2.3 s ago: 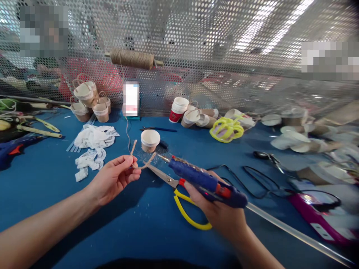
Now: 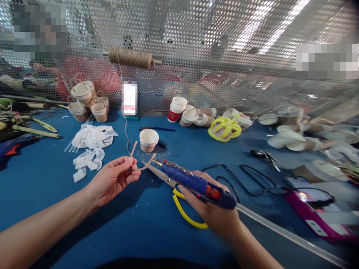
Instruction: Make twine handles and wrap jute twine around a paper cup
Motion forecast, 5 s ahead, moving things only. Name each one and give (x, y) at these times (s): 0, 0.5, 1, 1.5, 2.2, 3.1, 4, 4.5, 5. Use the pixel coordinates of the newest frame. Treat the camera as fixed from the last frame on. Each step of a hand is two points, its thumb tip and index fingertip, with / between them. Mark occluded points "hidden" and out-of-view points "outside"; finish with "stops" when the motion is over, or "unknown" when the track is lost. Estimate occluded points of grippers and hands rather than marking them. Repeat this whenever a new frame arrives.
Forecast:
blue hot glue gun: (195, 183) (198, 182) (197, 182) (200, 174) (195, 160) (193, 156) (190, 157) (181, 158) (181, 158)
short twine handle piece: (142, 169) (141, 168) (142, 169) (140, 167) (134, 159) (134, 161) (156, 122) (165, 125) (154, 118)
left hand: (133, 160)/(134, 162) (131, 160)/(135, 162) (132, 161)/(134, 162) (131, 157)/(133, 160) (124, 147)/(125, 152) (136, 162)/(135, 167) (154, 121)/(155, 125) (166, 124)/(164, 127) (149, 124)/(148, 127)
right hand: (181, 183)/(185, 186) (181, 183)/(185, 183) (182, 185)/(184, 185) (184, 182)/(181, 181) (185, 168)/(186, 176) (183, 166)/(187, 176) (190, 160)/(200, 168) (166, 128)/(167, 133) (160, 123)/(159, 126)

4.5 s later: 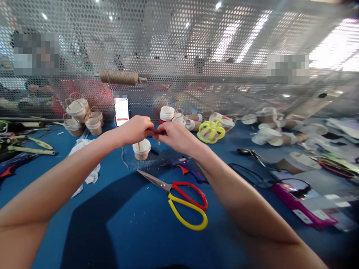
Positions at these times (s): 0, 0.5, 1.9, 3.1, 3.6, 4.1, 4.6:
short twine handle piece: (154, 133) (144, 127) (142, 133) (141, 136) (142, 136) (142, 131) (145, 143)
twine-wrapped cup with lace trim: (141, 149) (141, 149) (141, 149) (141, 149) (141, 149) (141, 154) (142, 161)
left hand: (153, 132)/(153, 135) (139, 134)/(139, 136) (137, 138)/(136, 140) (135, 139)/(135, 141) (141, 154)/(137, 135) (142, 159)/(142, 145) (149, 183)/(137, 150)
right hand: (155, 136)/(156, 140) (149, 132)/(149, 134) (146, 137)/(147, 140) (147, 139)/(147, 143) (149, 140)/(149, 142) (154, 138)/(151, 140) (160, 175)/(155, 149)

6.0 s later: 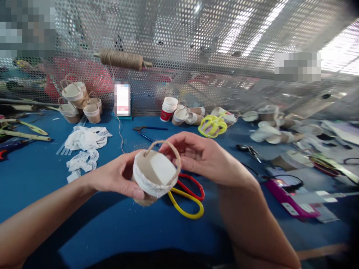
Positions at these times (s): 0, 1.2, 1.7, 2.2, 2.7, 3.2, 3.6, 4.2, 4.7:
short twine handle piece: (170, 144) (184, 165) (187, 167) (183, 158) (182, 155) (180, 152) (163, 130) (164, 126) (156, 131)
twine-wrapped cup with lace trim: (154, 176) (155, 182) (153, 174) (152, 169) (151, 166) (151, 166) (143, 150) (144, 148) (144, 152)
left hand: (145, 198)/(162, 165) (150, 210)/(167, 176) (157, 199)/(157, 161) (155, 191)/(155, 157) (154, 189)/(154, 153) (155, 187)/(157, 157) (153, 164)/(142, 139) (151, 163)/(142, 138) (152, 167)/(144, 139)
right hand: (170, 161)/(162, 150) (154, 166)/(155, 162) (158, 163)/(165, 166) (166, 151)/(171, 159) (159, 157)/(159, 153) (168, 138)/(168, 139) (149, 157)/(148, 157) (147, 161)/(150, 158) (153, 167)/(150, 158)

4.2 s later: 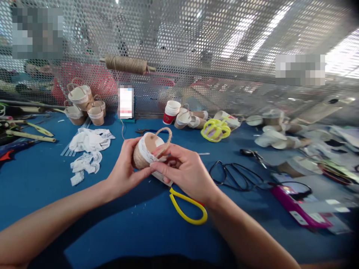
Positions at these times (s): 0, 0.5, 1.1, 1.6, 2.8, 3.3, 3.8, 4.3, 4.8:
short twine handle piece: (168, 130) (159, 135) (175, 154) (186, 133) hidden hidden hidden hidden hidden
twine-wrapped cup with lace trim: (148, 152) (148, 155) (158, 173) (162, 145) (199, 108) (207, 115) stops
white paper cup: hidden hidden hidden hidden (174, 105) (174, 105) (172, 105) (173, 103) (152, 131)
left hand: (154, 166)/(145, 141) (155, 170)/(147, 142) (160, 194)/(162, 159) (145, 147)/(147, 145) (145, 150)/(146, 150) (146, 151)/(146, 150) (146, 151)/(146, 151) (146, 154)/(146, 152) (138, 140)/(137, 129)
right hand: (151, 164)/(154, 161) (156, 170)/(153, 161) (159, 157)/(160, 156) (185, 136)/(187, 144) (196, 110)/(197, 109) (188, 108)/(190, 106) (169, 109)/(171, 105) (174, 104)/(176, 101) (165, 125)/(165, 129)

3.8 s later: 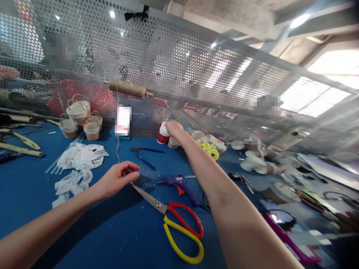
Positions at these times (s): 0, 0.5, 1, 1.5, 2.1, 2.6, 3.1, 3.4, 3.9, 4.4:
blue hot glue gun: (180, 183) (180, 183) (180, 183) (180, 183) (180, 183) (179, 182) (178, 180) (185, 168) (177, 183) (173, 180)
white paper cup: (166, 126) (167, 125) (148, 152) (137, 196) (121, 184) (129, 193) (129, 203) (128, 190) (126, 191) (122, 180)
red and yellow scissors: (165, 210) (165, 210) (165, 210) (165, 210) (163, 211) (172, 214) (172, 214) (172, 214) (172, 214) (173, 204)
left hand: (140, 173)/(140, 171) (140, 175)/(139, 173) (133, 162)/(133, 149) (135, 199)/(136, 194) (120, 185)/(115, 188) (127, 197)/(127, 193) (130, 215)/(135, 210) (130, 198)/(134, 193) (128, 193)/(128, 188) (124, 180)/(123, 175)
right hand: (163, 129)/(164, 126) (168, 126)/(169, 123) (161, 148)/(161, 151) (165, 178)/(166, 187) (162, 212)/(163, 212) (178, 188)/(183, 189) (183, 183)/(186, 189) (179, 181)/(181, 181) (164, 192)/(161, 194) (163, 183)/(160, 184)

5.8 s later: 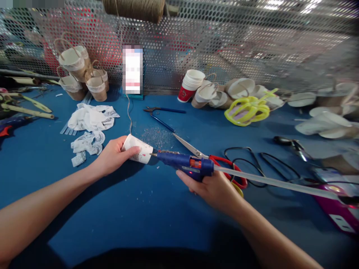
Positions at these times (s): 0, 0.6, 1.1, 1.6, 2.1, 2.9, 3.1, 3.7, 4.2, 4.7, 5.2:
blue hot glue gun: (189, 164) (191, 163) (190, 164) (187, 166) (190, 163) (187, 166) (190, 165) (201, 164) (202, 167) (205, 166) (208, 164)
right hand: (178, 173)/(189, 185) (179, 171)/(190, 181) (178, 172)/(186, 180) (177, 172)/(180, 171) (179, 171)/(185, 177) (179, 172)/(182, 178) (179, 171)/(184, 179) (184, 172)/(191, 183) (186, 174)/(195, 184) stops

